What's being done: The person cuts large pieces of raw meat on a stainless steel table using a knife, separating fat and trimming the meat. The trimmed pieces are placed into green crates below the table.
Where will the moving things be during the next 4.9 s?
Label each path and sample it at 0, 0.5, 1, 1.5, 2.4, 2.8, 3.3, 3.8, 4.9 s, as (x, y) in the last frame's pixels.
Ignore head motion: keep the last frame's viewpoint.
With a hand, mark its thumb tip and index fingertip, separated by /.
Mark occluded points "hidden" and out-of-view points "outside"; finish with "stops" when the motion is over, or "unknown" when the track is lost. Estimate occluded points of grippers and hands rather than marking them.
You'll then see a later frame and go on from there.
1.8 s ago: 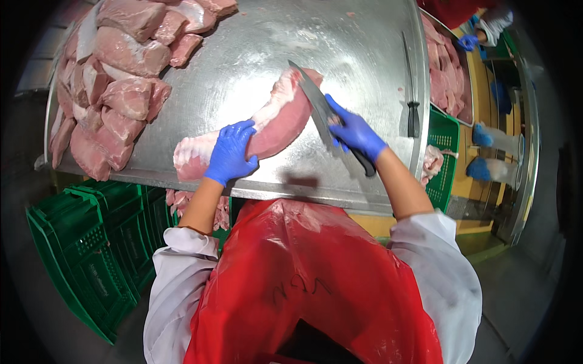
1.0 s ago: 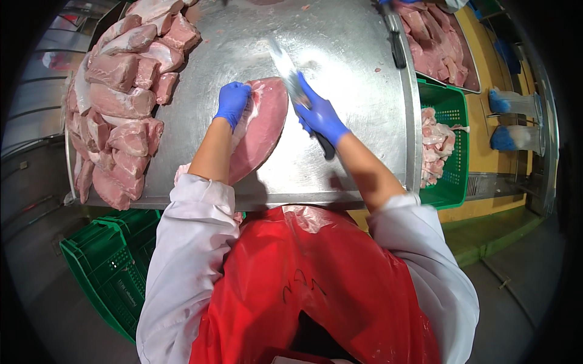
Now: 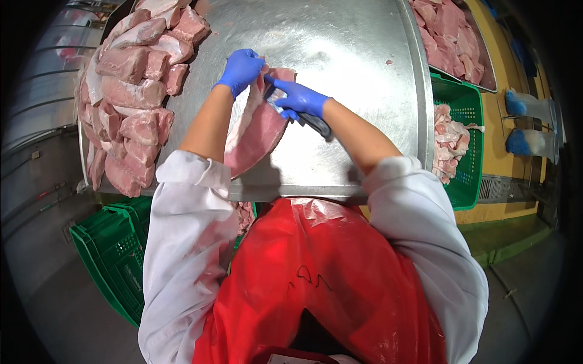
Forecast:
black-handled butcher knife: (278, 96) (283, 140) (260, 134) (242, 162) (206, 166) (197, 177) (201, 208) (222, 153) (279, 99)
long pink pork loin: (255, 132) (254, 135) (250, 134) (248, 134) hidden hidden hidden (220, 159) (290, 121)
long strip of fatty meat: hidden (255, 89) (243, 95) (216, 131) hidden hidden hidden (118, 267) hidden
left hand: (260, 61)/(259, 66) (260, 53)/(262, 55) (247, 50)/(253, 50) (216, 50)/(211, 57) unknown
right hand: (283, 110)/(270, 84) (283, 146)/(278, 114) (263, 147)/(260, 117) (246, 173)/(244, 143) (203, 170)/(201, 144) (195, 181)/(189, 156) (206, 216)/(196, 192) (221, 161)/(214, 131) (287, 107)/(274, 80)

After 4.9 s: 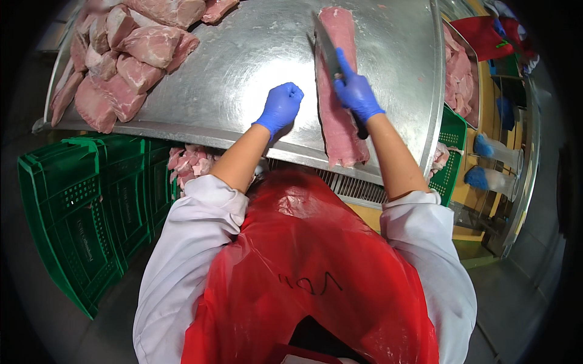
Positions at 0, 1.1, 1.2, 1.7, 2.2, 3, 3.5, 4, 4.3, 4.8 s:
black-handled butcher knife: (335, 68) (352, 66) (350, 64) (361, 52) (336, 40) (352, 61) (374, 100) (353, 110) (394, 112) (360, 112)
long pink pork loin: (335, 91) (337, 80) (333, 82) (352, 85) (356, 88) (356, 82) (359, 87) (358, 82) (365, 88) (348, 88)
thin strip of meat trimming: hidden hidden hidden hidden hidden (323, 38) (232, 128) hidden hidden hidden
left hand: (301, 94)/(298, 97) (307, 27)/(299, 24) (319, 15)/(313, 17) (314, 29)/(314, 33) (312, 30)/(309, 32) (315, 13)/(317, 15) (199, 140)/(194, 146) (324, 56)/(347, 39) (324, 63)/(333, 53) (314, 84)/(319, 74)
right hand: (339, 78)/(339, 51) (347, 73)/(366, 57) (344, 77)/(363, 58) (357, 62)/(373, 41) (346, 52)/(336, 33) (372, 75)/(352, 54) (384, 126)/(381, 93) (338, 121)/(350, 115) (379, 122)/(390, 117) (361, 117)/(368, 115)

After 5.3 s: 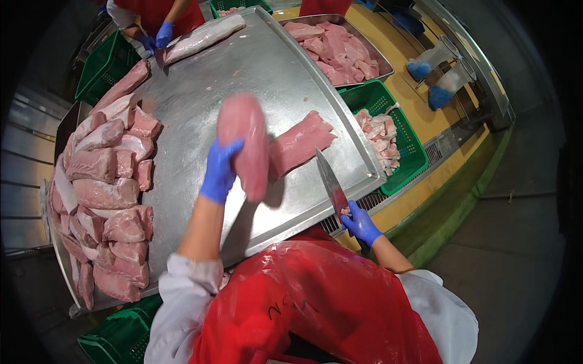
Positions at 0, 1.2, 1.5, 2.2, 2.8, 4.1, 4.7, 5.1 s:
black-handled butcher knife: (339, 197) (343, 169) (310, 188) (311, 177) (305, 132) (332, 227) (361, 165) (258, 120)
pork loin with white fat cap: (125, 226) (125, 226) (133, 230) (180, 217) (262, 164) (240, 140) (244, 152) (246, 160)
left hand: (239, 142)/(238, 124) (155, 193)/(136, 204) (114, 220)/(116, 224) (231, 225)/(230, 214) (271, 140)/(265, 119) (254, 138)/(232, 120) (264, 136)/(246, 136) (241, 99)/(242, 102)
right hand: (342, 217)/(344, 209) (348, 185)/(351, 183) (320, 206)/(320, 197) (318, 196)/(319, 192) (303, 138)/(310, 115) (340, 241)/(336, 213) (363, 181)/(368, 153) (257, 135)/(251, 120)

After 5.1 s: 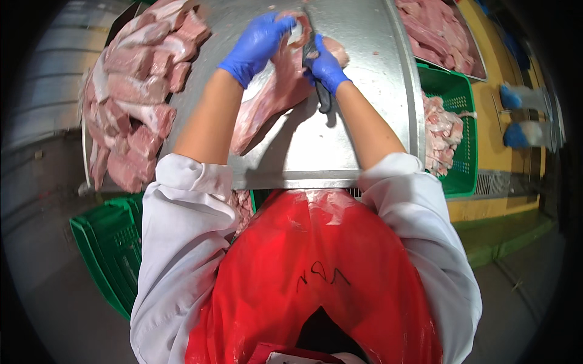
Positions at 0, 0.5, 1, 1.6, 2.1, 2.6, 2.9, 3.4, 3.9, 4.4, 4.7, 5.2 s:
black-handled butcher knife: (312, 55) (295, 85) (273, 82) (332, 185) (262, 109) (266, 136) (221, 131) (254, 170) (392, 134) (320, 49) (378, 33) (428, 135)
pork loin with white fat cap: (282, 91) (277, 96) (275, 88) (272, 103) (279, 90) (269, 96) (258, 100) (260, 100) (281, 106) (304, 120) (315, 121) (316, 102)
small meat scrap: (293, 23) (176, 211) hidden hidden hidden hidden hidden hidden hidden hidden hidden hidden
short strip of meat trimming: hidden hidden hidden hidden hidden (216, 122) (203, 132) (176, 212) hidden hidden hidden hidden
left hand: (291, 25)/(294, 29) (183, 210)/(172, 204) (242, 126)/(224, 106) (198, 130)/(189, 125) (243, 113)/(242, 114) (211, 119)/(211, 120) (193, 125)/(192, 125) (161, 220)/(158, 217) (296, 111)/(289, 94) (275, 142)/(258, 136) (309, 147)/(334, 131) (309, 117)/(297, 81)
right hand: (305, 70)/(306, 52) (299, 97)/(297, 67) (275, 92)/(273, 64) (347, 201)/(337, 170) (263, 120)/(258, 91) (278, 141)/(256, 121) (235, 136)/(217, 123) (258, 175)/(236, 160) (383, 151)/(403, 122) (313, 60)/(330, 34) (372, 47)/(384, 23) (418, 151)/(439, 129)

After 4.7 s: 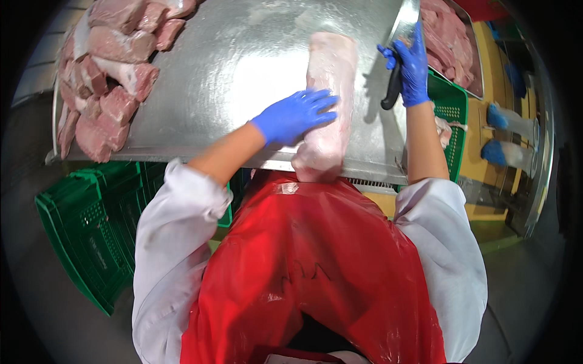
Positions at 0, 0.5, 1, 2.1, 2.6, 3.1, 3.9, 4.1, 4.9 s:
black-handled butcher knife: (404, 32) (426, 138) (366, 86) (336, 119) (405, 165) (365, 84) (347, 89) (318, 74) (302, 124)
pork loin with white fat cap: (328, 105) (313, 82) (280, 75) (281, 92) (273, 82) (269, 72) (265, 84) (264, 79) (262, 85)
long pale strip of fat: hidden hidden hidden hidden hidden hidden (296, 36) (295, 31) (273, 35)
left hand: (306, 128)/(336, 117) (308, 97)/(303, 56) (269, 88)/(273, 78) (274, 104)/(269, 78) (321, 85)/(308, 54) (306, 39)/(294, 42) (301, 15)/(306, 18) (301, 3)/(305, 7) outside
right hand: (394, 43)/(411, 24) (413, 152)/(436, 134) (356, 100)/(380, 80) (331, 121)/(348, 95) (395, 176)/(418, 147) (359, 98)/(376, 70) (354, 95)/(340, 66) (319, 82)/(311, 50) (308, 135)/(298, 105)

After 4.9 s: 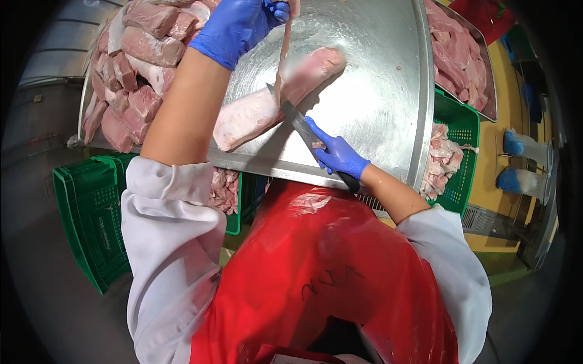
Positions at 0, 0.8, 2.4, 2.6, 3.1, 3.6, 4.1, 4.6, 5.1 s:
black-handled butcher knife: (308, 135) (264, 122) (206, 162) (241, 158) (331, 166) (358, 157) (374, 64) (459, 136) (234, 113)
pork loin with white fat cap: (278, 98) (275, 95) (268, 88) stops
long pale strip of fat: (285, 50) (245, 47) (194, 57) (291, 25) (345, 115) (357, 118) (383, 92) (388, 100) (388, 100)
small pink meat scrap: hidden hidden hidden hidden (274, 149) (170, 178) hidden hidden hidden
right hand: (312, 144)/(306, 117) (272, 130)/(266, 103) (222, 172)/(201, 145) (265, 171)/(236, 144) (345, 174)/(330, 151) (358, 167)/(357, 138) (363, 71)/(384, 56) (450, 137)/(477, 127) (254, 122)/(236, 104)

